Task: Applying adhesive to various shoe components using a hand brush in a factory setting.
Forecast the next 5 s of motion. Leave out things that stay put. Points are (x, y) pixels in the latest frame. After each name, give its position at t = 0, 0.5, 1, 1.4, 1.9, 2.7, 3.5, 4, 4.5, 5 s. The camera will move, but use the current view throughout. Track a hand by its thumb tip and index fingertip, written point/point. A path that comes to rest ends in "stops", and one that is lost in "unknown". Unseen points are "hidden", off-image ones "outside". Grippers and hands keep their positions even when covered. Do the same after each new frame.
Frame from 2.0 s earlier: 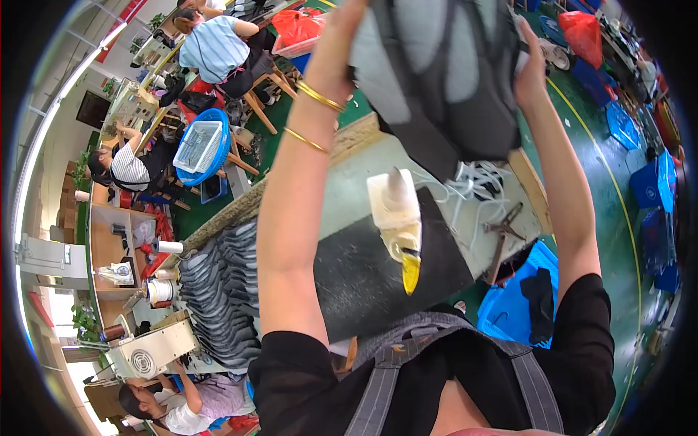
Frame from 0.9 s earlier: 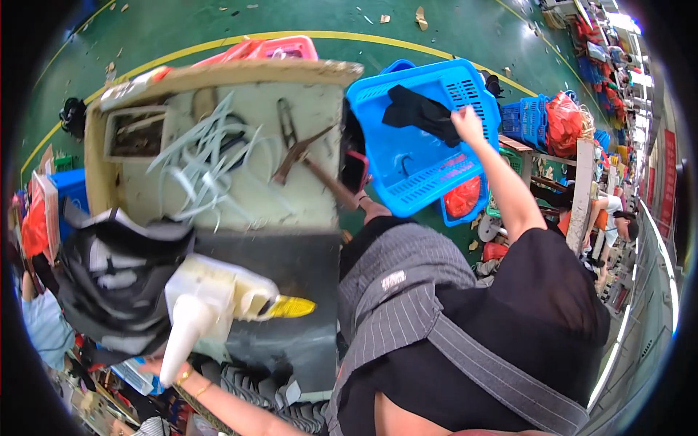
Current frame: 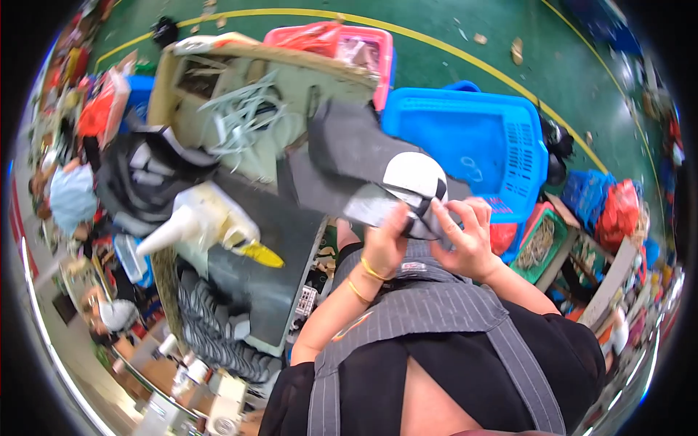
yellow glue brush: (262, 254) (262, 254) (262, 254) (262, 254) (258, 252) (239, 235) (228, 256) (210, 256) (249, 278) (262, 284)
black shoe panel with grey patch: (354, 202) (275, 285) (238, 325) stops
black shoe panel with grey patch and tab: (404, 172) (189, 357) (224, 317) (187, 325) (244, 290) (246, 285) (247, 290) (242, 293) (240, 292) (249, 284)
black shoe panel with grey patch and tab: hidden hidden (240, 300) (248, 280) hidden hidden hidden hidden hidden hidden
left hand: (403, 212)/(398, 184) (240, 313)/(240, 304) (230, 300)/(231, 288) (239, 282)/(243, 275) (249, 267)/(238, 270) (238, 265)/(236, 262) (234, 280)/(233, 288) (235, 281)/(241, 283) (235, 287)/(235, 285) (233, 283)/(239, 278)
right hand: (437, 240)/(433, 205) (283, 251)/(264, 203) (226, 284)/(238, 271) (202, 274)/(211, 270) (278, 264)/(258, 262) (239, 240)/(233, 236) (218, 254)/(221, 250) (203, 260)/(208, 255) (245, 283)/(249, 276) (256, 286)/(260, 281)

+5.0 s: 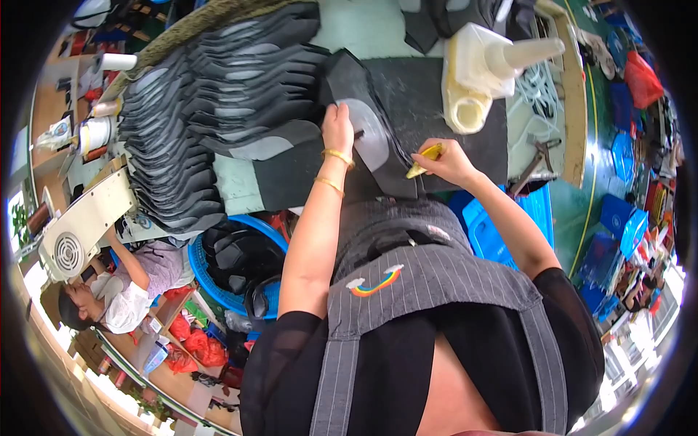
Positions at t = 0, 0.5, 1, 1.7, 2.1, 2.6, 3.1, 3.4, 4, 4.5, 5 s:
yellow glue brush: (425, 160) (404, 180) (412, 105) (436, 104) (486, 115) (406, 124) (391, 110) (411, 171) (342, 120) (479, 108) (440, 102)
black shoe panel with grey patch and tab: (370, 131) (365, 132) (258, 163) (261, 157) stops
black shoe panel with grey patch and tab: hidden hidden (361, 134) (370, 130) (365, 131) (365, 130) (370, 129) (363, 129) (260, 176) (259, 162) (259, 162)
left hand: (339, 103)/(345, 107) (361, 126)/(362, 116) (234, 173)/(234, 179) (373, 129)/(358, 123) (367, 127)/(357, 116) (361, 123)/(353, 110) (333, 103)/(360, 108) (360, 130)/(365, 114) (255, 179)/(248, 173) (283, 159)/(259, 161) (375, 126)/(371, 127)
right hand: (415, 152)/(418, 152) (402, 176)/(402, 170) (414, 98)/(411, 97) (437, 95)/(438, 98) (481, 107)/(480, 111) (392, 119)/(399, 122) (383, 104)/(392, 111) (409, 166)/(411, 162) (323, 123)/(333, 108) (471, 101)/(474, 99) (443, 85)/(439, 87)

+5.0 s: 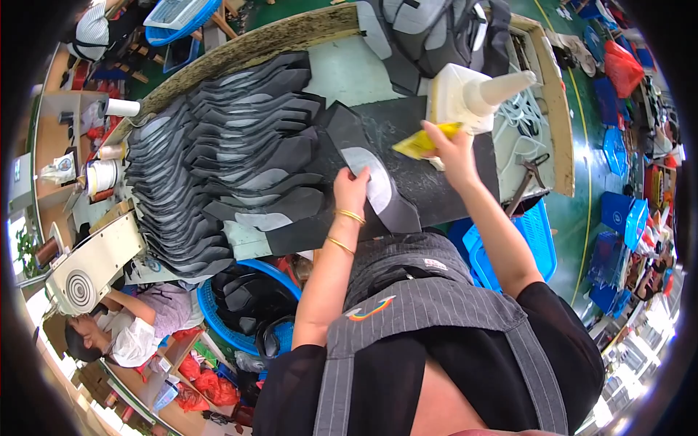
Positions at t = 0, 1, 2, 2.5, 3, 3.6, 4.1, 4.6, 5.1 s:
large stack of black and grey shoe panels: (434, 35) (434, 35) (434, 35) (434, 35) (434, 35) outside (461, 7) (447, 29) (447, 29)
yellow glue brush: (425, 141) (384, 135) (364, 129) (460, 178) (420, 135) (433, 63) (420, 46) (412, 47) (409, 54)
black shoe panel with grey patch and tab: (370, 178) (364, 168) (371, 170) (311, 236) (266, 225) hidden hidden hidden hidden
black shoe panel with grey patch and tab: hidden hidden hidden hidden hidden (363, 31) outside outside (353, 3)
left hand: (368, 170)/(364, 170) (358, 166)/(355, 160) (333, 142)/(355, 150) (306, 238)/(287, 218) (229, 229)/(221, 229) (373, 52)/(368, 41) (401, 17)/outside (359, 11)/outside (359, 10)/(354, 0)
right hand: (426, 124)/(423, 126) (381, 137)/(385, 140) (359, 140)/(365, 138) (456, 174)/(455, 175) (406, 126)/(412, 110) (413, 37)/(427, 39) (407, 24)/(425, 25) (378, 25)/(396, 18) (386, 40)/(402, 29)

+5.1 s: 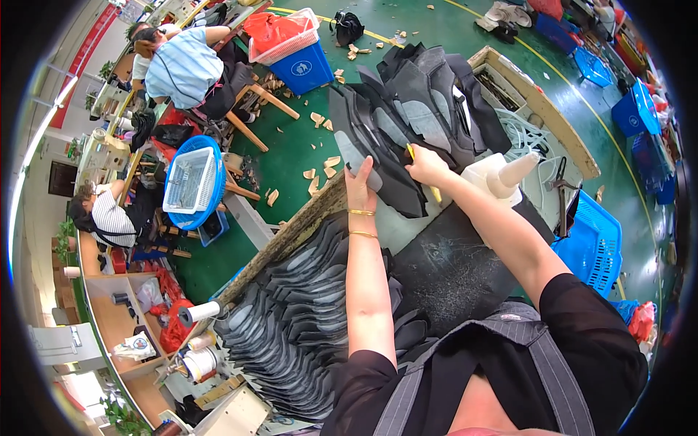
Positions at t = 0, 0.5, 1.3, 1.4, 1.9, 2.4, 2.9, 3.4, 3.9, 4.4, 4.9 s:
yellow glue brush: (425, 174) (457, 201) (535, 211) (524, 211) (536, 221) (436, 247) (456, 254) (507, 276) (483, 302) (501, 271) (442, 250)
black shoe panel with grey patch and tab: (357, 156) (348, 211) (462, 301) (466, 300) (486, 331) (452, 294) (454, 297) (450, 294) (450, 301) (395, 389) (406, 372)
left hand: (367, 163)/(353, 150) (333, 197)/(334, 182) (450, 290)/(434, 299) (448, 291)/(426, 303) (465, 316)/(458, 305) (429, 282)/(422, 287) (429, 289)/(420, 291) (421, 286)/(416, 286) (435, 295)/(432, 285) (388, 390)/(382, 387) (391, 362)/(377, 370)
right hand: (401, 174)/(406, 154) (422, 201)/(416, 179) (531, 212)/(528, 207) (519, 213)/(518, 210) (533, 209)/(527, 210) (425, 245)/(431, 242) (453, 264)/(457, 259) (501, 280)/(502, 275) (481, 308)/(478, 305) (501, 267)/(499, 265) (441, 254)/(442, 249)

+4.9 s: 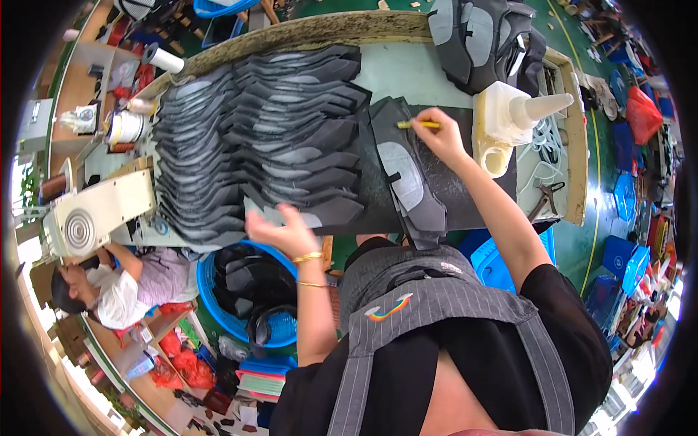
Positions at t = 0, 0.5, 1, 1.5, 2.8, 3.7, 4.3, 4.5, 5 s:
yellow glue brush: (418, 124) (413, 118) (510, 166) (423, 127) (471, 184) (501, 160) (427, 131) (437, 183) (445, 211)
black shoe panel with grey patch and tab: (404, 174) (402, 177) (412, 177) (402, 176) (313, 247) (295, 223) stops
left hand: (292, 204)/(273, 204) (401, 164)/(377, 160) (402, 173)/(388, 167) (386, 162)/(377, 156) (298, 247)/(294, 233) (360, 175)/(344, 167) (392, 168)/(386, 158) (390, 170)/(384, 158) (384, 163)/(377, 154)
right hand: (414, 126)/(418, 124) (410, 117)/(415, 120) (507, 159)/(506, 161) (418, 137)/(422, 140) (470, 179)/(468, 179) (498, 145)/(493, 148) (420, 115)/(423, 121) (428, 172)/(432, 175) (443, 211)/(446, 207)

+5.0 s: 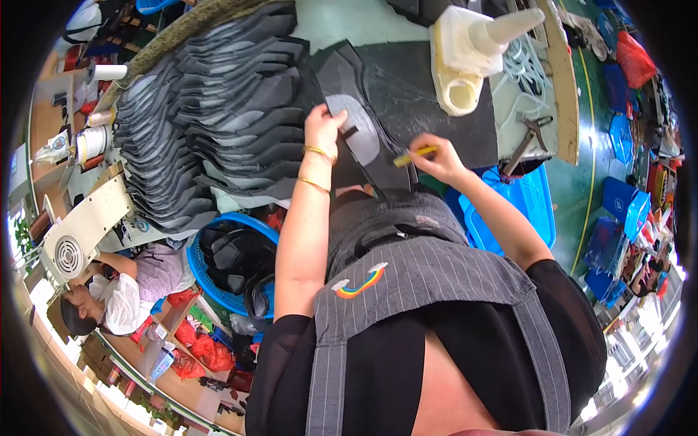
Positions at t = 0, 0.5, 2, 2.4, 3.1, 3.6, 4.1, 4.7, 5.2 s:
yellow glue brush: (414, 155) (391, 167) (463, 91) (380, 49) (411, 157) (375, 141) (421, 114) (477, 115) (465, 116)
black shoe panel with grey patch and tab: (356, 128) (358, 129) (245, 191) (245, 191) (245, 191) (245, 191) (245, 191) hidden hidden
black shoe panel with grey patch and tab: hidden hidden (356, 122) (360, 125) (356, 118) (356, 119) (266, 215) (250, 191) hidden
left hand: (344, 112)/(337, 103) (340, 110)/(346, 105) (329, 122)/(313, 115) (349, 113)/(332, 103) (346, 101)/(340, 95) (335, 98)/(346, 98) (252, 223)/(246, 219) (234, 191)/(238, 191) (299, 41)/(275, 40)
right hand: (412, 155)/(415, 151) (385, 169)/(385, 162) (459, 73)/(455, 78) (371, 49)/(378, 52) (405, 161)/(410, 157) (366, 146)/(369, 137) (415, 113)/(415, 112) (478, 122)/(476, 111) (502, 110)/(505, 92)

